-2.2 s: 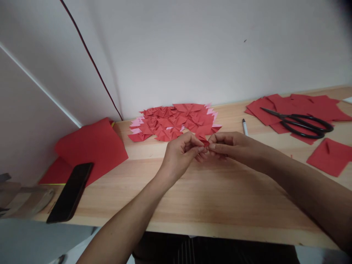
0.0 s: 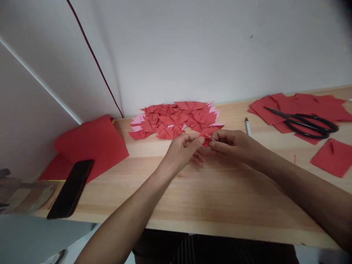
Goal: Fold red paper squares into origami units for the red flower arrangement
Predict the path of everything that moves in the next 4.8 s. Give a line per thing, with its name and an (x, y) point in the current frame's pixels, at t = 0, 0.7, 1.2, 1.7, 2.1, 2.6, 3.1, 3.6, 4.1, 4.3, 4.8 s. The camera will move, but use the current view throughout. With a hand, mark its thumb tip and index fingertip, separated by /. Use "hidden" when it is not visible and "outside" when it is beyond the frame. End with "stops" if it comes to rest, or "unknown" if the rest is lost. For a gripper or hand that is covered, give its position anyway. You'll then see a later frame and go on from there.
left hand: (205, 139)/(202, 143) (204, 152)/(203, 154) (203, 152)/(204, 152) (201, 151)/(201, 155) (201, 155)/(203, 157) stops
right hand: (207, 145)/(218, 150) (207, 149)/(215, 152) (207, 147)/(216, 152) (207, 148)/(213, 152) (209, 151)/(216, 155) (208, 150)/(215, 155) (210, 152)/(213, 157) stops

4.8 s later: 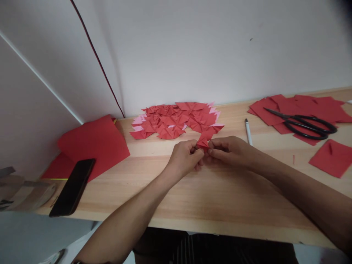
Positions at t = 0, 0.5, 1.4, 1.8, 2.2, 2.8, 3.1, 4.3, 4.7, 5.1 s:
small folded red paper origami unit: (204, 142) (204, 142) (207, 144) (209, 136) (217, 137) (213, 139) (210, 140) (205, 142) (205, 143) (205, 140)
left hand: (201, 154)/(204, 156) (200, 153)/(200, 156) (202, 149)/(200, 156) (198, 144)/(199, 150) (189, 134)/(189, 139) (195, 135)/(193, 141) (204, 143)/(200, 140) (207, 144)/(203, 147) (208, 145)/(203, 146) (206, 142)/(204, 145)
right hand: (208, 152)/(212, 159) (207, 153)/(210, 159) (213, 138)/(214, 146) (218, 129)/(220, 141) (215, 132)/(223, 143) (211, 137)/(217, 145) (208, 141)/(214, 146) (207, 143)/(212, 138) (209, 142)/(209, 139) (210, 141)/(208, 137)

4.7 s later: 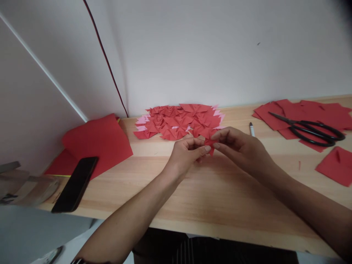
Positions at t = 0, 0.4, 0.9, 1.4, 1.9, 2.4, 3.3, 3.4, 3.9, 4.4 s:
small folded red paper origami unit: (210, 145) (210, 142) (210, 142) (209, 143) (210, 148) (210, 145) (209, 148) (208, 149) (207, 152) (209, 153)
left hand: (213, 147)/(207, 148) (210, 145)/(208, 147) (211, 145)/(207, 144) (207, 145)/(209, 144) (207, 149)/(213, 149) (206, 148)/(210, 148) (207, 141)/(206, 145) (210, 141)/(206, 146) (213, 145)/(207, 150) (212, 144)/(209, 151)
right hand: (214, 144)/(214, 141) (215, 143)/(212, 139) (218, 143)/(214, 141) (216, 143)/(212, 145) (216, 144)/(216, 148) (218, 144)/(215, 147) (218, 145)/(216, 149) (217, 146)/(214, 150) (216, 149)/(214, 154) (214, 147)/(215, 153)

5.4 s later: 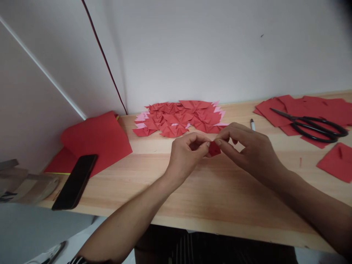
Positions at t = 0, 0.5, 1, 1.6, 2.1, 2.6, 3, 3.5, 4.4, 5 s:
small folded red paper origami unit: (214, 148) (216, 147) (214, 146) (210, 147) (208, 143) (208, 141) (205, 142) (206, 143) (208, 137) (209, 137)
left hand: (209, 144)/(211, 146) (210, 144)/(209, 144) (206, 144)/(208, 143) (212, 143)/(212, 147) (213, 143)/(211, 149) (212, 144)/(211, 153) (205, 139)/(207, 149) (204, 138)/(209, 147) (207, 146)/(208, 141) (208, 147)/(208, 142)
right hand: (221, 142)/(221, 147) (221, 140)/(222, 145) (222, 139)/(221, 144) (218, 142)/(215, 148) (216, 145)/(212, 147) (216, 145)/(213, 146) (215, 149)/(209, 150) (215, 145)/(212, 146) (212, 142)/(214, 145) (209, 142)/(217, 141)

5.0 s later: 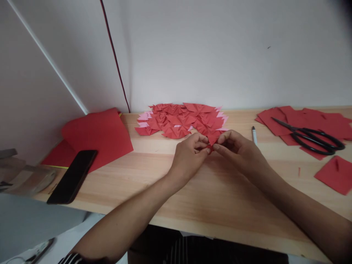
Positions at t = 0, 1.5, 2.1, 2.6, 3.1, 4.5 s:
left hand: (210, 150)/(211, 146) (214, 145)/(215, 151) (215, 147)/(215, 151) (211, 146)/(211, 153) (217, 151)/(215, 156) (212, 155)/(208, 161)
right hand: (212, 146)/(219, 145) (219, 145)/(218, 145) (218, 145)/(220, 148) (215, 144)/(221, 141) (213, 149)/(218, 159) (212, 158)/(215, 161)

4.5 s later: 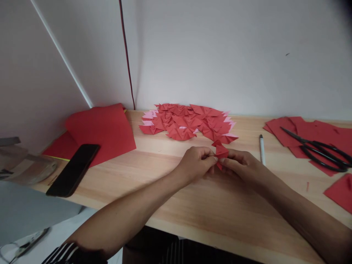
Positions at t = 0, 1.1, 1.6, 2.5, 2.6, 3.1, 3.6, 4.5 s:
small folded red paper origami unit: (220, 153) (222, 154) (224, 155) (215, 147) stops
left hand: (218, 160)/(214, 167) (216, 166)/(214, 173) (218, 162)/(215, 170) (216, 151)/(212, 161) (216, 150)/(212, 161) (213, 158)/(218, 164) (215, 161)/(219, 167) (222, 158)/(221, 168)
right hand: (218, 164)/(220, 167) (220, 163)/(226, 171) (219, 163)/(224, 169) (224, 156)/(216, 153) (224, 156)/(217, 151) (221, 153)/(222, 155) (222, 152)/(225, 156) (222, 152)/(226, 156)

